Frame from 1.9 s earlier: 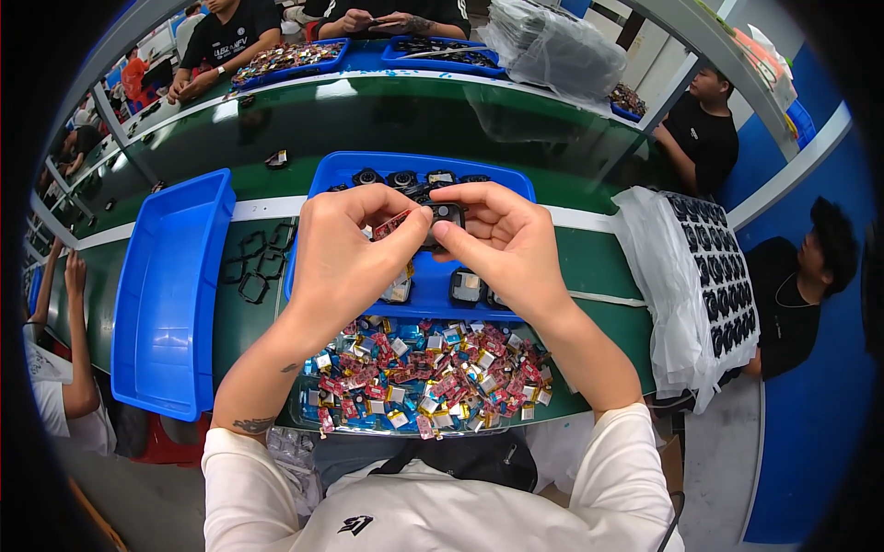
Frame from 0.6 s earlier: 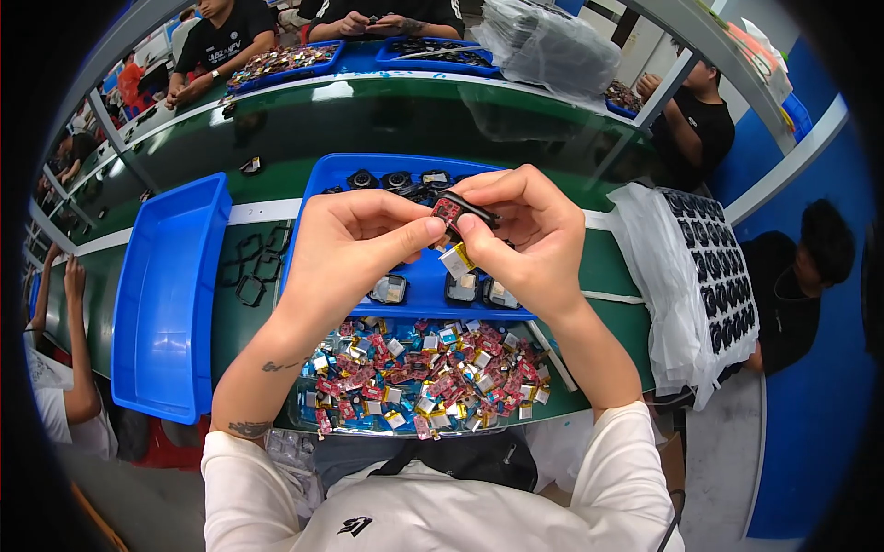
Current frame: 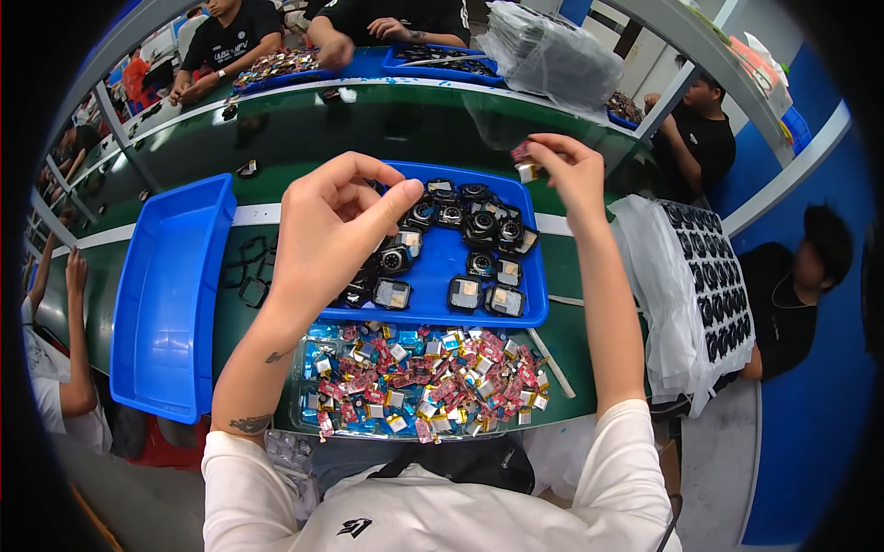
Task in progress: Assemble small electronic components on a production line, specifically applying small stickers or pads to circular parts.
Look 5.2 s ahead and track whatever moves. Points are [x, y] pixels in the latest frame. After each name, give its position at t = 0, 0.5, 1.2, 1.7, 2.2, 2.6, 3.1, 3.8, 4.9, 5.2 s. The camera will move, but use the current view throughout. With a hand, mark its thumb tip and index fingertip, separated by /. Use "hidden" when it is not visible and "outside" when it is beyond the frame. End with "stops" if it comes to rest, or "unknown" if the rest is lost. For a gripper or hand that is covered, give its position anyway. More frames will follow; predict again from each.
red circuit board with battery: [522, 153] [543, 192] [543, 192] [543, 192] [543, 192] [543, 192] [543, 192] hidden hidden hidden
black watch case back: [526, 146] [543, 195] [543, 195] [543, 195] [543, 195] [543, 195] [543, 195] hidden hidden hidden
red circuit board with battery: hidden hidden hidden hidden [436, 256] [434, 243] [435, 238] [441, 233] [409, 236] [403, 234]
left hand: [415, 189]/[401, 188] [403, 178]/[395, 182] [369, 150]/[367, 149] [397, 185]/[388, 183] [430, 275]/[424, 243] [427, 252]/[432, 225] [419, 240]/[416, 232] [425, 233]/[407, 235] [445, 246]/[444, 242] [443, 244]/[439, 243]
right hand: [533, 149]/[532, 142] [579, 167]/[578, 166] [404, 263]/[391, 222] [406, 362]/[401, 349] [451, 252]/[451, 247] [446, 261]/[443, 246] [452, 250]/[455, 243] [474, 234]/[461, 217] [481, 235]/[475, 246] [471, 225]/[469, 228]

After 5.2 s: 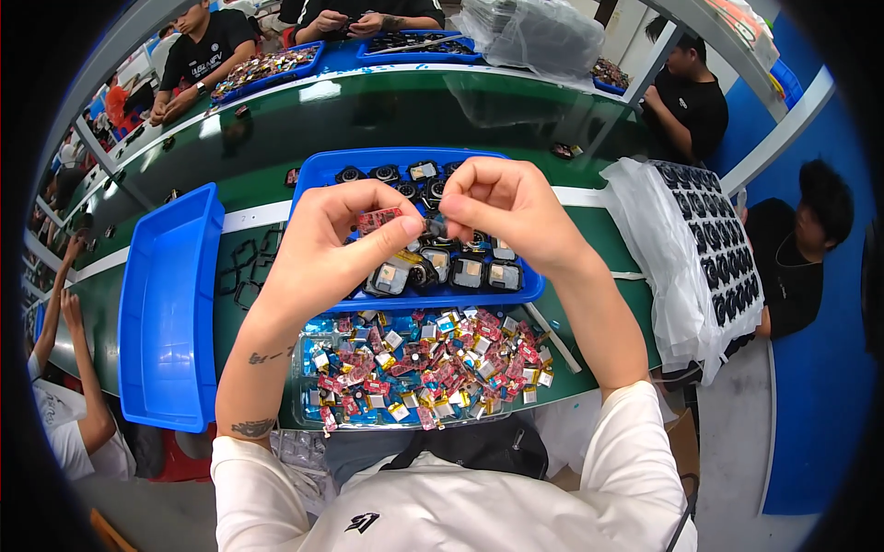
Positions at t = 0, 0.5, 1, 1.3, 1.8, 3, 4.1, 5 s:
red circuit board with battery: [377, 219] [376, 219] [375, 223] [370, 223] [373, 224] [404, 209] [435, 257] hidden
black watch case back: hidden [436, 243] [425, 211] [423, 209] [424, 214] [421, 202] [447, 252] hidden
left hand: [419, 225]/[416, 225] [414, 225]/[409, 222] [406, 220]/[402, 217] [399, 213]/[395, 211] [401, 211]/[397, 208] [400, 213]/[396, 214] [397, 270]/[410, 222] [325, 194]/[332, 154]
right hand: [448, 202]/[448, 205] [442, 258]/[438, 240] [427, 224]/[411, 196] [427, 219]/[415, 195] [428, 215]/[417, 196] [434, 210]/[432, 185] [500, 274]/[491, 269] [589, 162]/[610, 162]

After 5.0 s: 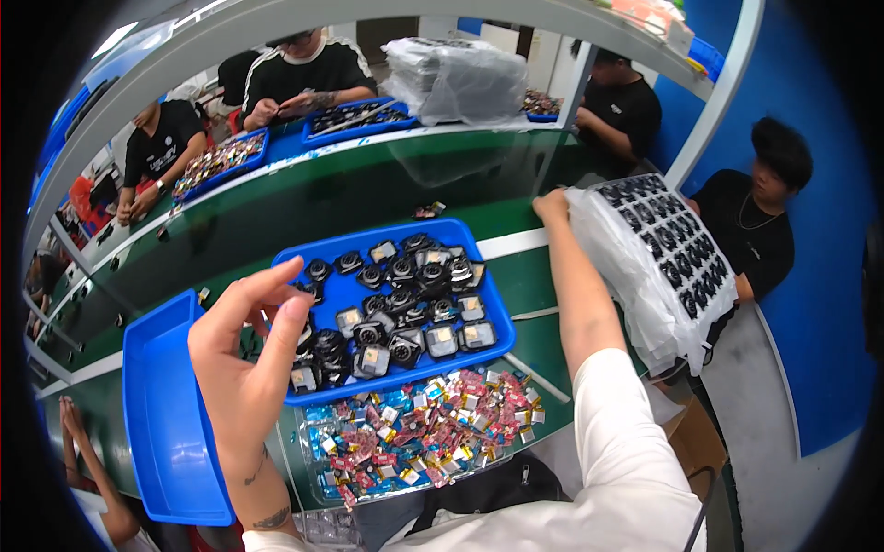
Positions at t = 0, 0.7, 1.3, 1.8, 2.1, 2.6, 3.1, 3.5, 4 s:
red circuit board with battery: hidden hidden hidden hidden [440, 347] [371, 289] [354, 290] [357, 309] [349, 327]
left hand: [298, 304]/[295, 268] [294, 306]/[319, 315] [359, 331]/[357, 325] [357, 318]/[359, 309] [371, 320]/[370, 309] [360, 313]/[352, 289] [355, 299]/[334, 300] [331, 299]/[333, 302] [329, 325]/[320, 324]
right hand: [532, 196]/[553, 190] [444, 374]/[433, 368] [448, 389]/[439, 381] [449, 367]/[418, 375] [447, 347]/[440, 341] [366, 282]/[374, 271] [362, 293]/[354, 281] [375, 307]/[373, 294] [371, 326]/[371, 312]

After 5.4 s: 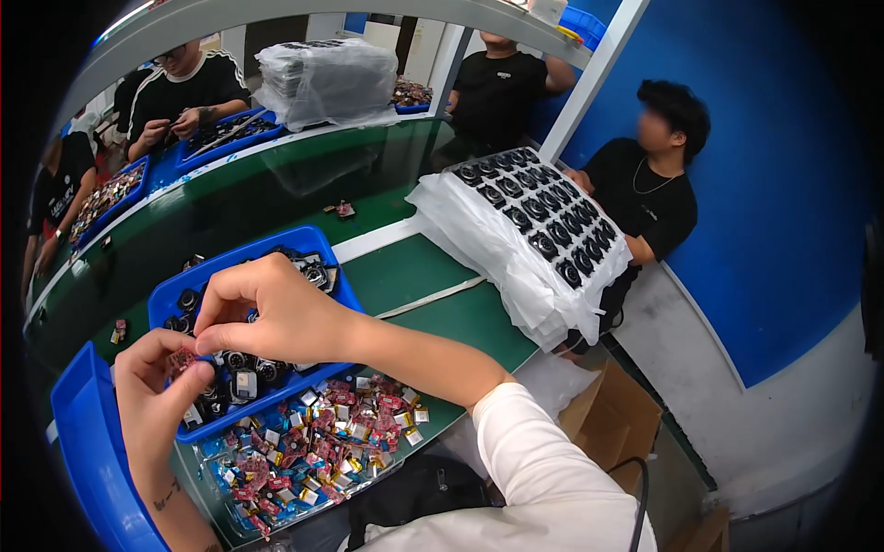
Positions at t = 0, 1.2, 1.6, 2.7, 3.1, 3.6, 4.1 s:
red circuit board with battery: [181, 364] [140, 393] [135, 396] [134, 388] [150, 381] stops
black watch case back: hidden hidden hidden [228, 348] [183, 339] [179, 343] [172, 357]
left hand: [200, 370]/[188, 359] [205, 341]/[211, 335] [203, 341]/[208, 340] [188, 336]/[194, 338] [203, 334]/[204, 334] [196, 327]/[197, 326] [194, 327]/[199, 328]
right hand: [202, 346]/[204, 335] [212, 314]/[217, 326] [211, 319]/[220, 327] [272, 337]/[277, 314] [220, 312]/[209, 286] [221, 309]/[211, 295] [210, 327]/[197, 306]

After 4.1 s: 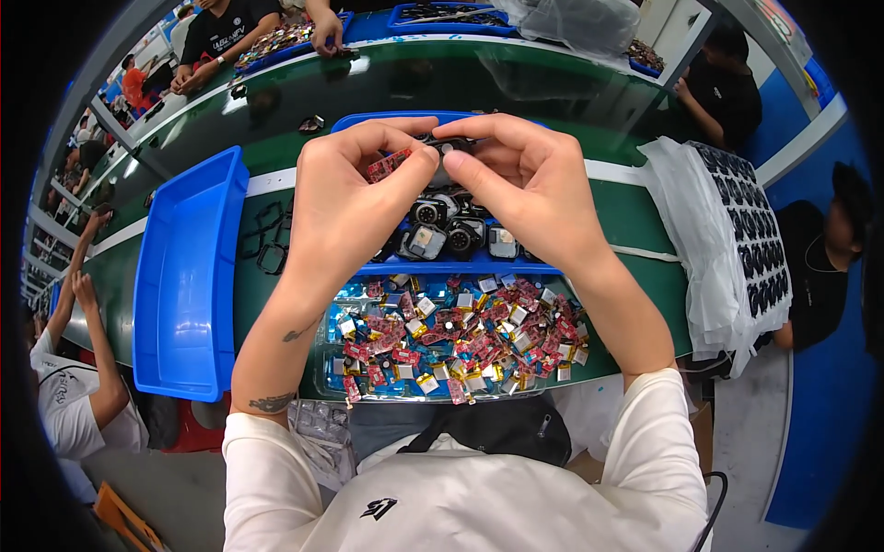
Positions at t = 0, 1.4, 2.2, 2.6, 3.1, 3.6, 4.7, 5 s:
red circuit board with battery: [385, 166] [444, 127] [615, 135] [616, 140] [584, 140] stops
black watch case back: [447, 152] [462, 123] [613, 140] [615, 142] [584, 143] stops
red circuit board with battery: hidden hidden hidden hidden hidden [469, 245] [430, 197] [459, 224]
left hand: [428, 153]/[427, 158] [440, 141]/[391, 163] [510, 432]/[442, 459] [471, 472]/[431, 480] [439, 197]/[400, 195] [446, 204]/[452, 176] [412, 193]/[398, 189] [438, 217]/[426, 209]
right hand: [451, 161]/[441, 134] [467, 138]/[470, 117] [620, 128]/[624, 131] [624, 135]/[631, 138] [490, 262]/[493, 252] [484, 217]/[483, 211] [543, 231]/[552, 205] [701, 277]/[715, 277]

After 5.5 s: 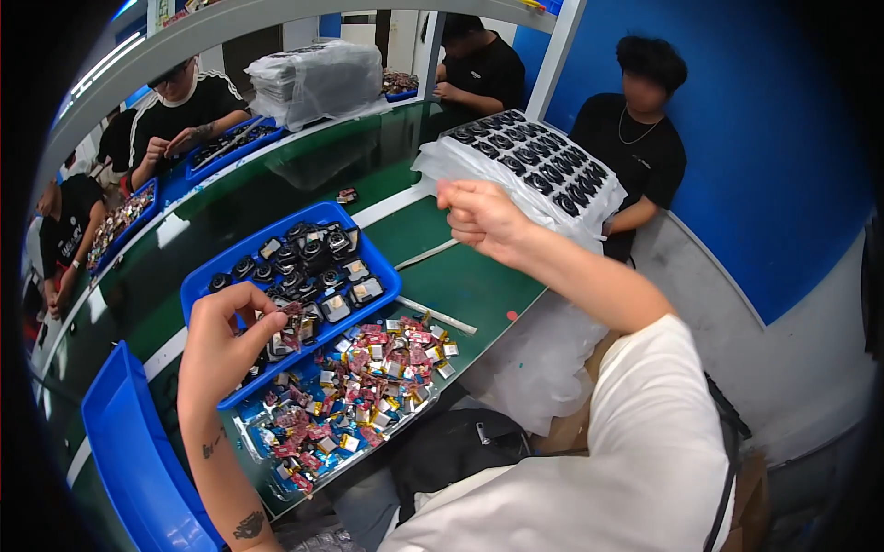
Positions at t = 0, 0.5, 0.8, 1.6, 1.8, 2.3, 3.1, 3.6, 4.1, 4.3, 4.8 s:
red circuit board with battery: [289, 326] [298, 324] [293, 318] [293, 304] [294, 305] [292, 298] [278, 306] [250, 287] [259, 291] [264, 299] [277, 314]
black watch case back: hidden hidden hidden hidden hidden hidden hidden [368, 290] [345, 298] [348, 297] [312, 306]
left hand: [282, 322]/[271, 319] [285, 323]/[273, 319] [289, 320]/[279, 318] [288, 312]/[281, 304] [298, 312]/[294, 307] [303, 303]/[292, 306] [302, 309]/[295, 315] [276, 279]/[277, 284] [288, 285]/[286, 289] [296, 291]/[293, 296] [298, 304]/[293, 305]
right hand: [447, 188]/[453, 197] [389, 200]/[396, 219] [300, 327]/[281, 294] [308, 311]/[304, 310] [309, 338]/[311, 321] [321, 300]/[315, 282] [311, 285]/[314, 301] [346, 246]/[354, 242] [343, 298]/[335, 284] [344, 296]/[339, 279] [317, 308]/[305, 293]

